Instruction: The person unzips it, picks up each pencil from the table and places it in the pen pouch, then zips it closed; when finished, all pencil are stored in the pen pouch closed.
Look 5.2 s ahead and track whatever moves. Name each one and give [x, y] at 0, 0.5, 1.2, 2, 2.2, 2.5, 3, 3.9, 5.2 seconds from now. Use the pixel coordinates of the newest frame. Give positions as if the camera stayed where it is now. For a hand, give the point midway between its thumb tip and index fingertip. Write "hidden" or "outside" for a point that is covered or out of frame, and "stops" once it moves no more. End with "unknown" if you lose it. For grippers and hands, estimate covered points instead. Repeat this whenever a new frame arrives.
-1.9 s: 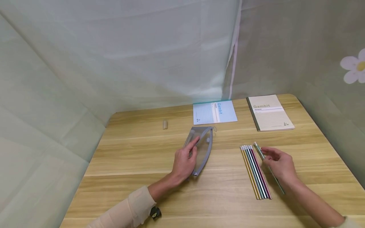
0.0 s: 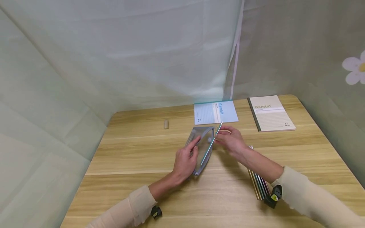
gray mesh pen pouch: [200, 149] [200, 149] [199, 149] [200, 150] [200, 150] [200, 150] [200, 150] [201, 149] [190, 145]
teal pencil: [212, 144] [204, 146] [203, 148] [201, 148] [199, 147] hidden hidden hidden hidden
left hand: [192, 142] [193, 141] [192, 141] [193, 142] [193, 142] [193, 141] [193, 142] [192, 140] [176, 133]
right hand: [211, 132] [202, 138] [202, 140] [201, 139] [203, 138] [205, 139] [198, 140] [202, 137] [254, 150]

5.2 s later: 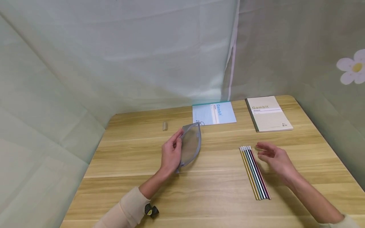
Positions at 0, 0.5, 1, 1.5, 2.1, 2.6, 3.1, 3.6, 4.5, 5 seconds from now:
gray mesh pen pouch: [189, 146] [191, 148] [192, 149] stops
red pencil: [260, 172] [260, 172] [263, 172] [264, 169] [260, 165] [229, 158] [205, 153] [203, 147] [194, 150] hidden
left hand: [175, 134] [179, 138] [182, 141] stops
right hand: [252, 150] [250, 156] [250, 156] [251, 155] [250, 149] [230, 142] [206, 140] [204, 135] [195, 141] [203, 140]

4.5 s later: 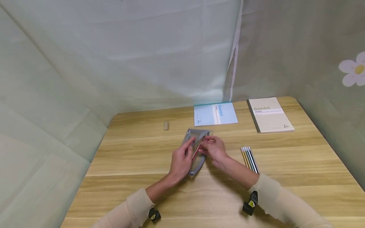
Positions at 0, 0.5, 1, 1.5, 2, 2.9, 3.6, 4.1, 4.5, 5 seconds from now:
dark blue pencil: [257, 170] [257, 170] [257, 170] [257, 170] [257, 170] [269, 173] [264, 160] [246, 143] [223, 141] [204, 146]
right hand: [197, 141] [205, 140] [233, 137] [249, 148] [251, 157] [252, 158] [252, 146] [241, 130] [224, 129] [206, 135]

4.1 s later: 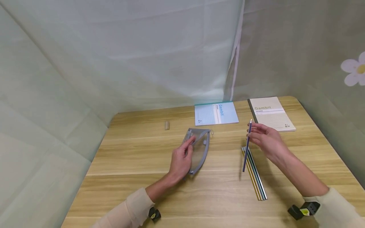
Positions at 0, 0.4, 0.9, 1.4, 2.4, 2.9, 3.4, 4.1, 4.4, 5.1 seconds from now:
dark blue pencil: [248, 146] [225, 142] [205, 146] [201, 149] hidden hidden hidden hidden hidden hidden
black pencil: [257, 174] [257, 174] [257, 174] [257, 174] [257, 174] [257, 174] [257, 174] [259, 173] [261, 171] [262, 167]
right hand: [241, 130] [224, 129] [207, 135] [201, 139] [204, 139] [232, 136] [244, 149] [247, 156] stops

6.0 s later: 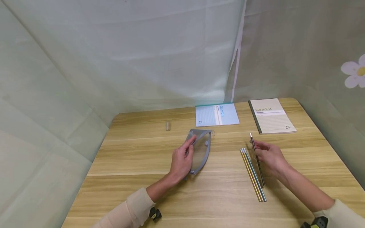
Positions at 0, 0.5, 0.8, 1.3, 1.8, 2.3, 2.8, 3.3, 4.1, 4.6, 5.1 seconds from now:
black pencil: [257, 159] [242, 151] [228, 145] [210, 144] [202, 147] [200, 150] hidden hidden hidden hidden hidden
right hand: [248, 147] [237, 139] [225, 135] [207, 136] [199, 141] [195, 145] [201, 141] [225, 132] [244, 155] [244, 159] [244, 158]

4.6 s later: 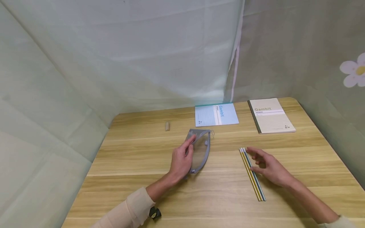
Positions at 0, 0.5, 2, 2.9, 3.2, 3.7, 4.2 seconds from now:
teal pencil: [255, 174] [255, 172] [257, 157] [237, 148] [227, 145] [214, 142] [205, 147]
right hand: [243, 158] [243, 157] [245, 146] [228, 135] [222, 133] [213, 133] [203, 139]

